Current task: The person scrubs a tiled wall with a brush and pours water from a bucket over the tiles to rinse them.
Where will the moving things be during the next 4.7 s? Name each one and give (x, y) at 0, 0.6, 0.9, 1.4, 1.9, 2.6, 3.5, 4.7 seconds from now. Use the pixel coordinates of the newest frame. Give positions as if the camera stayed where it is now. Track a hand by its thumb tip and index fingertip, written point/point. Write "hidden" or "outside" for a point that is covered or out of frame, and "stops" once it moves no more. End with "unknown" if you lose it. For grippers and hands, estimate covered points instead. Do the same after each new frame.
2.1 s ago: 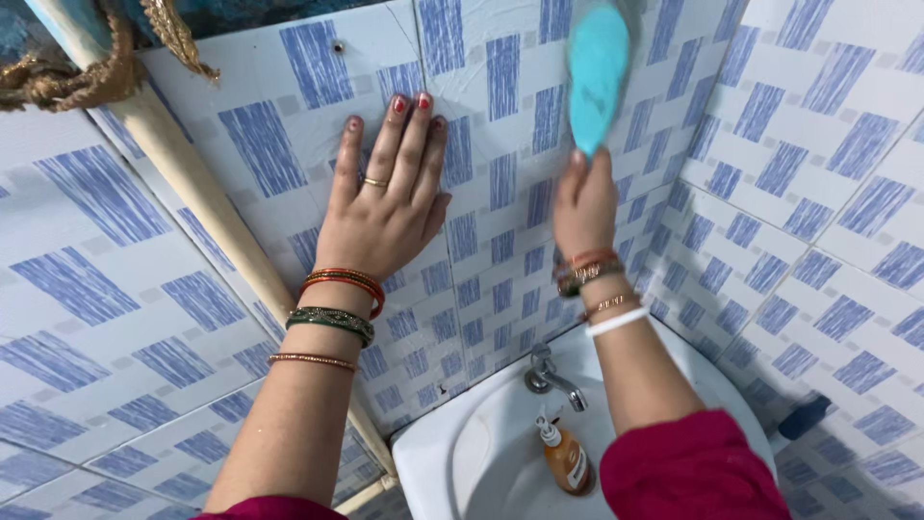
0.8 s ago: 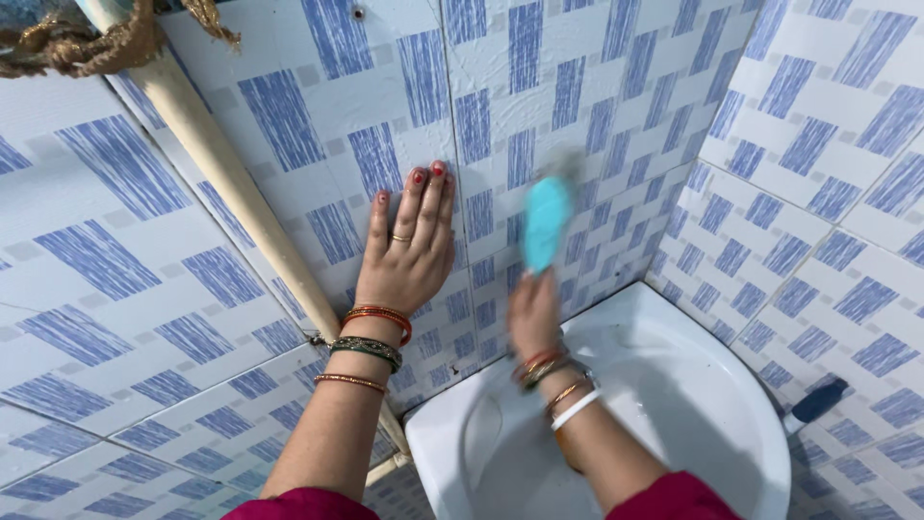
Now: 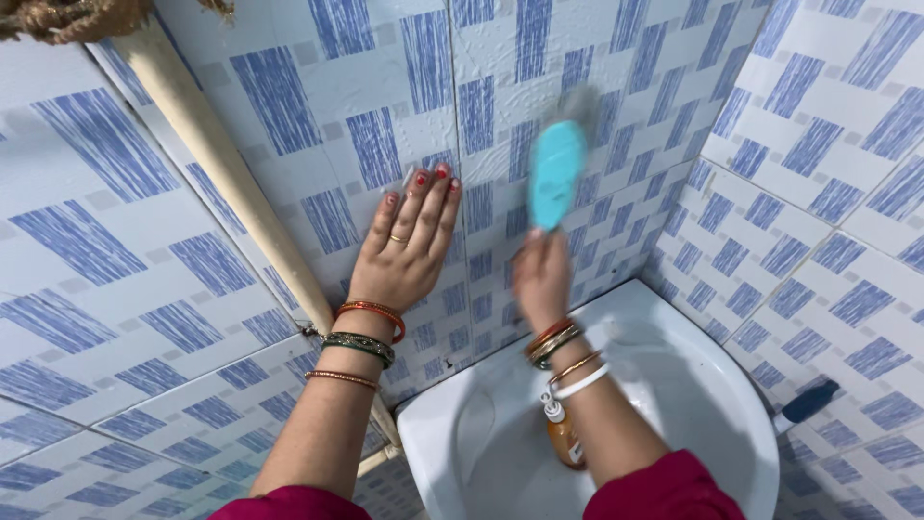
turquoise scrub brush with gray handle: (547, 214) (536, 180) (550, 242) (585, 182) (575, 178) (577, 153) (645, 79) (576, 266)
left hand: (435, 227)/(451, 177) (432, 225)/(439, 172) (433, 228)/(440, 176) (432, 227)/(442, 178) (432, 225)/(442, 175) (456, 229)/(449, 175) (457, 225)/(455, 172) (450, 243)/(456, 189)
right hand: (534, 238)/(522, 252) (524, 204)/(520, 210) (534, 247)/(524, 257) (572, 195)/(558, 208) (555, 194)/(546, 207) (559, 167)/(548, 181) (627, 90)/(614, 118) (563, 267)/(544, 282)

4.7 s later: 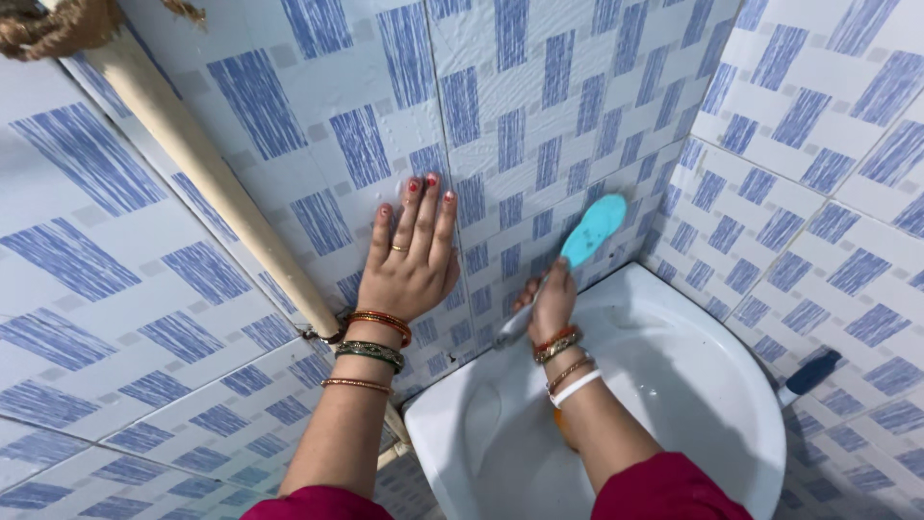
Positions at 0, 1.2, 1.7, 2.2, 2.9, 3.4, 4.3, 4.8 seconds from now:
turquoise scrub brush with gray handle: (572, 257) (561, 276) (537, 306) (520, 340) (513, 357) (510, 354) (586, 266) (548, 251)
left hand: (441, 243)/(444, 190) (444, 245)/(448, 191) (436, 320)/(447, 277) (482, 408)/(453, 363) (468, 387)/(460, 357) (464, 392)/(453, 353) (475, 405)/(452, 358) (474, 404)/(451, 358)
right hand: (559, 259)/(541, 275) (562, 269)/(539, 279) (536, 299)/(518, 313) (513, 337)/(496, 356) (514, 353)/(498, 370) (507, 353)/(491, 370) (592, 246)/(592, 246) (554, 257)/(529, 271)

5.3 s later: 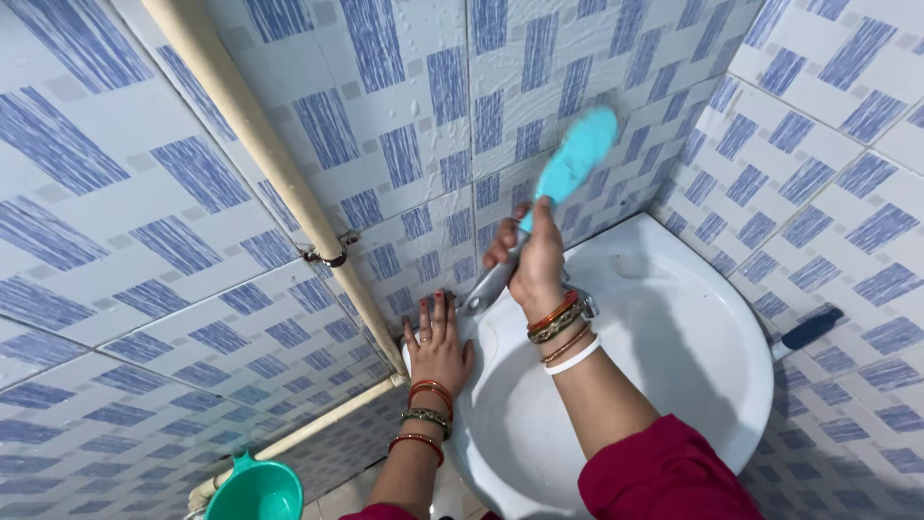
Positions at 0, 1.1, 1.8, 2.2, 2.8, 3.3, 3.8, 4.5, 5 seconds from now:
turquoise scrub brush with gray handle: (547, 199) (529, 241) (517, 229) (533, 259) (555, 182) (647, 73) outside outside outside
left hand: (468, 345)/(447, 298) (468, 341)/(450, 296) (465, 343)/(441, 296) (462, 342)/(440, 297) (471, 294)/(455, 245) (495, 14)/outside (502, 5)/outside (496, 12)/outside (496, 14)/outside
right hand: (548, 206)/(521, 221) (526, 247)/(510, 270) (520, 238)/(503, 260) (533, 259)/(515, 283) (555, 182)/(547, 213) (642, 77)/(628, 121) outside/(709, 3) outside/(696, 27) outside

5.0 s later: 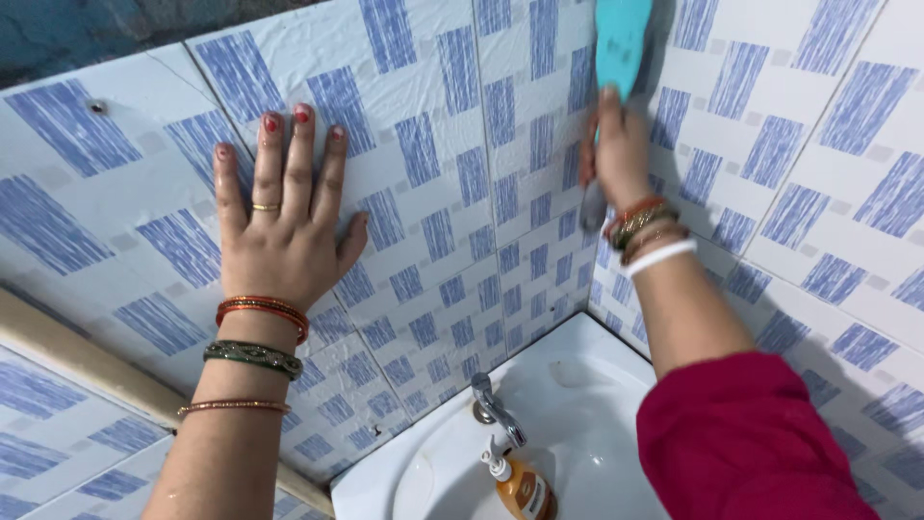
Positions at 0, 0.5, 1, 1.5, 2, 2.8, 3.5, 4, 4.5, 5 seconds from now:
turquoise scrub brush with gray handle: (612, 90) (581, 102) (540, 110) (499, 229) (547, 265) (484, 230) (549, 155) (521, 126) (521, 137) (515, 166)
left hand: (358, 211)/(336, 130) (363, 210)/(322, 135) (360, 210)/(308, 138) (360, 204)/(306, 136) (357, 214)/(309, 141) (359, 216)/(320, 148) (355, 212)/(317, 143) (358, 212)/(320, 145) (357, 212)/(317, 143) (352, 213)/(310, 144)
right hand: (613, 84)/(591, 135) (581, 103)/(561, 151) (539, 120)/(532, 173) (487, 230)/(492, 272) (547, 257)/(527, 286) (490, 237)/(468, 270) (550, 160)/(530, 204) (520, 133)/(508, 183) (518, 144)/(517, 200) (510, 172)/(513, 224)

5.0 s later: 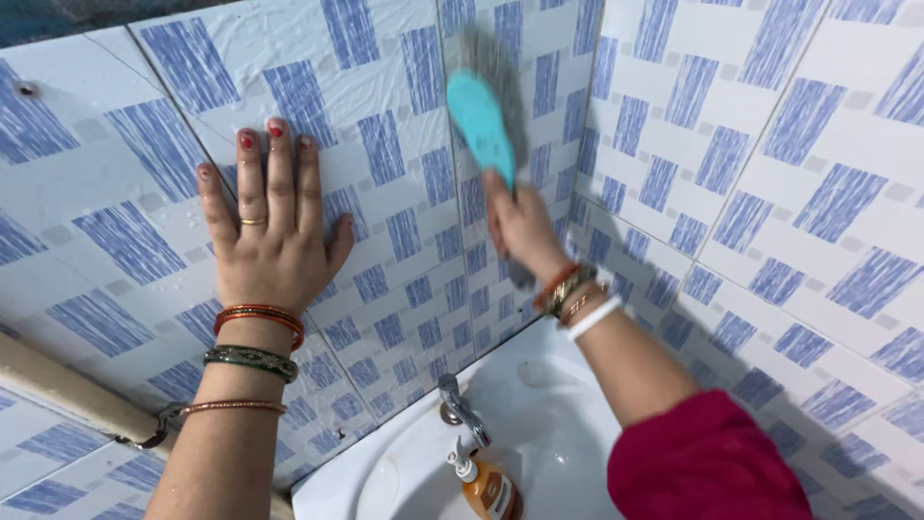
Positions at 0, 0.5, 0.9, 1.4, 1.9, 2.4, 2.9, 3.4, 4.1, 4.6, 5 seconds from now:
turquoise scrub brush with gray handle: (500, 170) (565, 113) (563, 174) (547, 132) (526, 200) (535, 266) (518, 341) (546, 366) (510, 344) (507, 360) (509, 276)
left hand: (339, 212)/(299, 143) (339, 214)/(298, 142) (339, 209)/(297, 140) (338, 209)/(299, 147) (337, 207)/(299, 146) (337, 210)/(296, 143) (328, 210)/(294, 144) (416, 274)/(405, 206) (494, 386)/(494, 345) (482, 374)/(505, 346) (478, 318)/(497, 278)
right hand: (495, 177)/(497, 227) (562, 107)/(551, 156) (560, 167)/(541, 212) (545, 126)/(530, 178) (521, 196)/(514, 240) (524, 257)/(521, 297) (509, 326)/(510, 362) (540, 367)/(535, 374) (586, 400)/(594, 373) (625, 379)/(605, 354) (627, 377)/(609, 357)

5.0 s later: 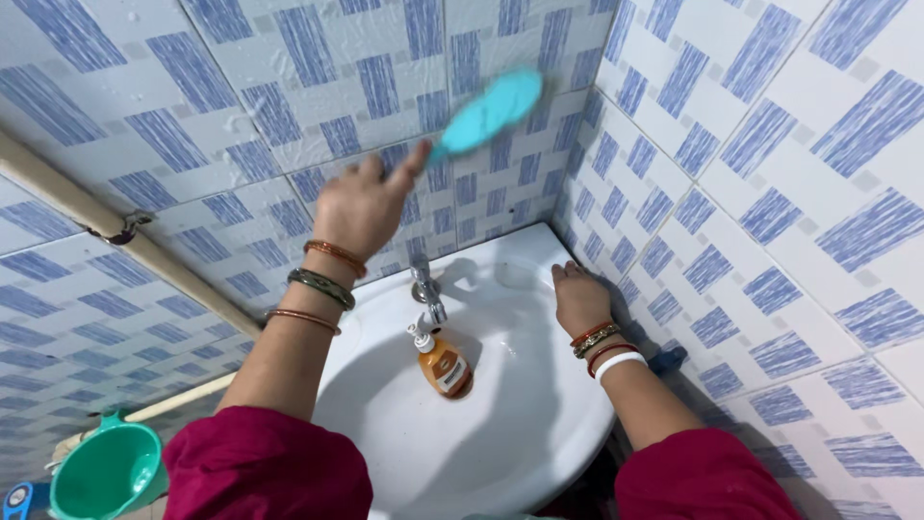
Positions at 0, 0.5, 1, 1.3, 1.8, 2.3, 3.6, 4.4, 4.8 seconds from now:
turquoise scrub brush with gray handle: (440, 150) (471, 140) (485, 122) (478, 228) (517, 190) (515, 236) (463, 189) (434, 237) (436, 229)
left hand: (400, 189)/(426, 150) (432, 181)/(455, 140) (444, 154)/(465, 116) (447, 244)/(482, 209) (481, 238)/(500, 184) (485, 277)/(503, 230) (419, 217)/(442, 179) (411, 238)/(436, 205) (415, 230)/(441, 199)

